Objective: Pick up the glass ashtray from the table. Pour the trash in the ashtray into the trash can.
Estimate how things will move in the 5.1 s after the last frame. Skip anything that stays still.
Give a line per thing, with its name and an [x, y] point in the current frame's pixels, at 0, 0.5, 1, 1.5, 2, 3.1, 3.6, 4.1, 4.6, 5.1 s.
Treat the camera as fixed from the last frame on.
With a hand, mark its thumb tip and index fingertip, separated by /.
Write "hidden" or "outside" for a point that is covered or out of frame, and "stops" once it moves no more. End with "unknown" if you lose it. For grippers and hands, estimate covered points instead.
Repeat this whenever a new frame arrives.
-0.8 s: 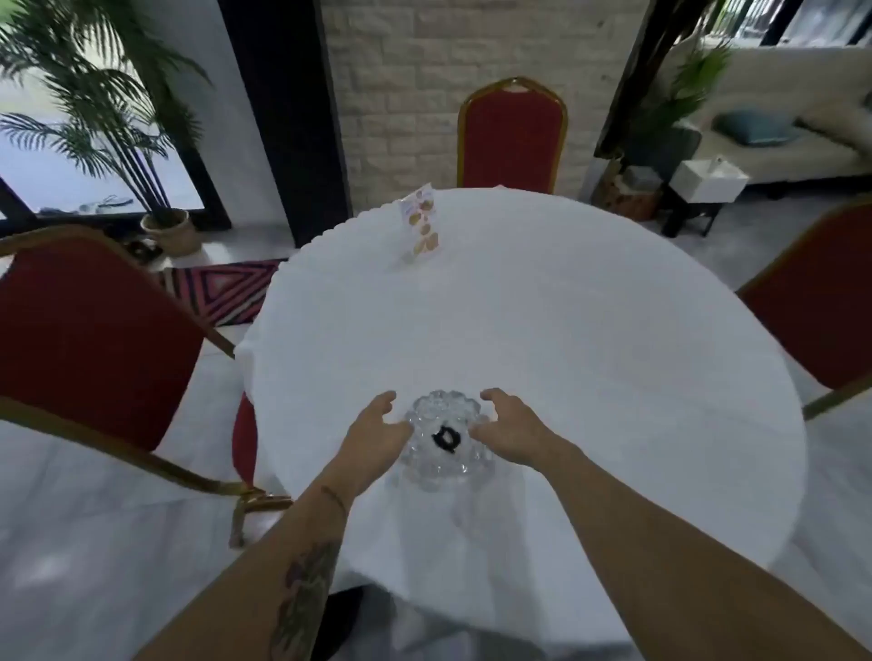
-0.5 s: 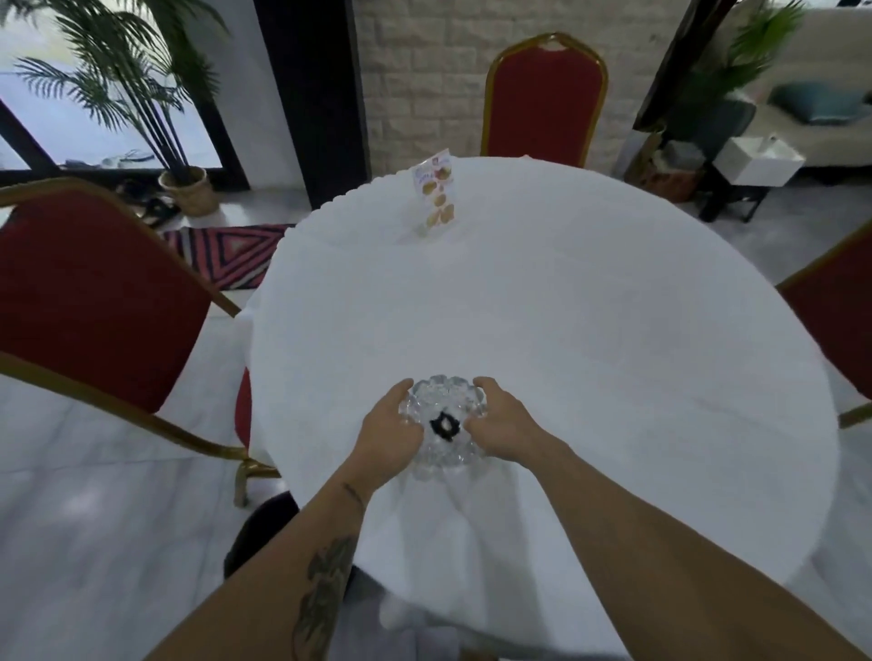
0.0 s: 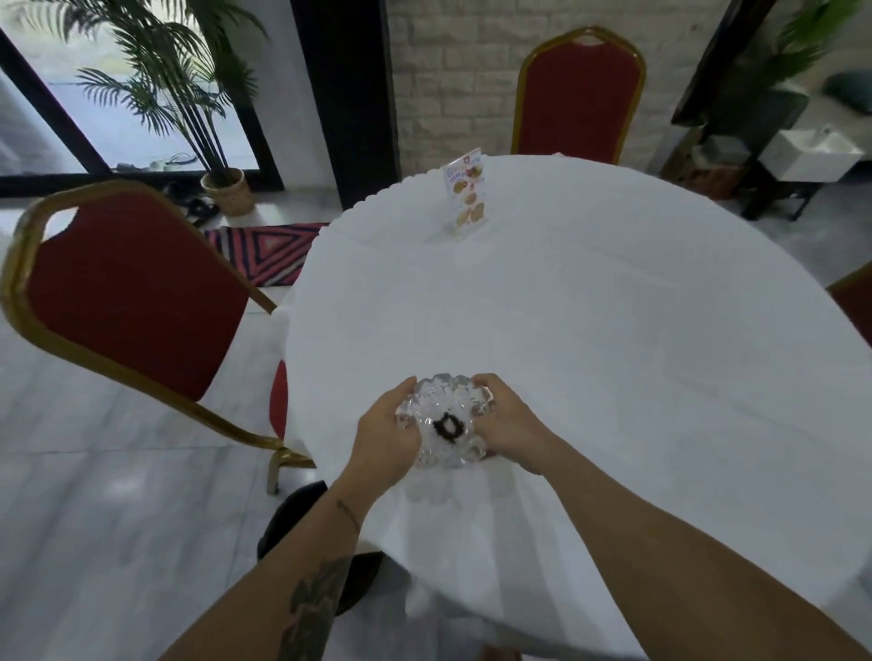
clear glass ashtray: [446, 418] [253, 474] [155, 552] [253, 534] [292, 520] [296, 537] [283, 541] [290, 539] stops
small black scrap of trash: [448, 428] [253, 485] [152, 559] [253, 535] [290, 521] hidden hidden hidden hidden hidden
left hand: [407, 425]/[415, 382] [221, 473]/[237, 421] [132, 551]/[148, 501] [230, 532]/[239, 502] [271, 523]/[274, 502] [282, 547]/[288, 527] [266, 547]/[279, 530] [275, 546]/[288, 525] [270, 546]/[286, 535] [271, 523]/[280, 507]
right hand: [482, 426]/[466, 389] [291, 484]/[287, 414] [196, 564]/[202, 487] [288, 537]/[273, 492] [323, 515]/[305, 486] [321, 536]/[307, 519] [306, 545]/[297, 524] [310, 544]/[304, 521] [314, 544]/[305, 526] [312, 529]/[307, 503]

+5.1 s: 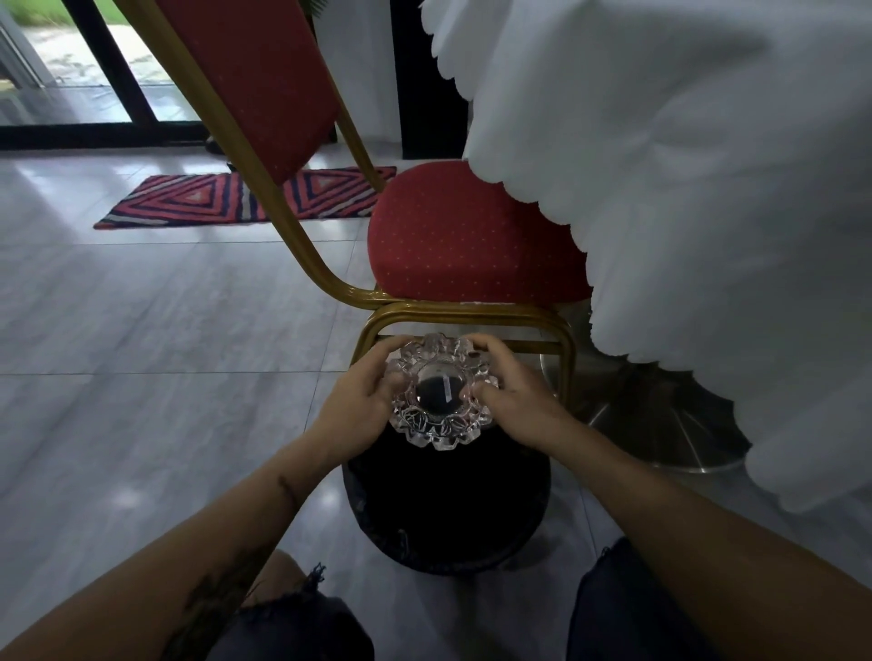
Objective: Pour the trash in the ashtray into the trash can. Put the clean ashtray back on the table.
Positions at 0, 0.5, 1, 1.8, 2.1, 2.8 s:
clear glass ashtray: [440, 390] [425, 368] [366, 133] outside outside outside
left hand: [398, 369]/[417, 338] [382, 339]/[397, 318] [300, 49]/[348, 52] outside outside outside
right hand: [468, 385]/[459, 340] [454, 361]/[447, 308] [445, 168]/[415, 67] unknown

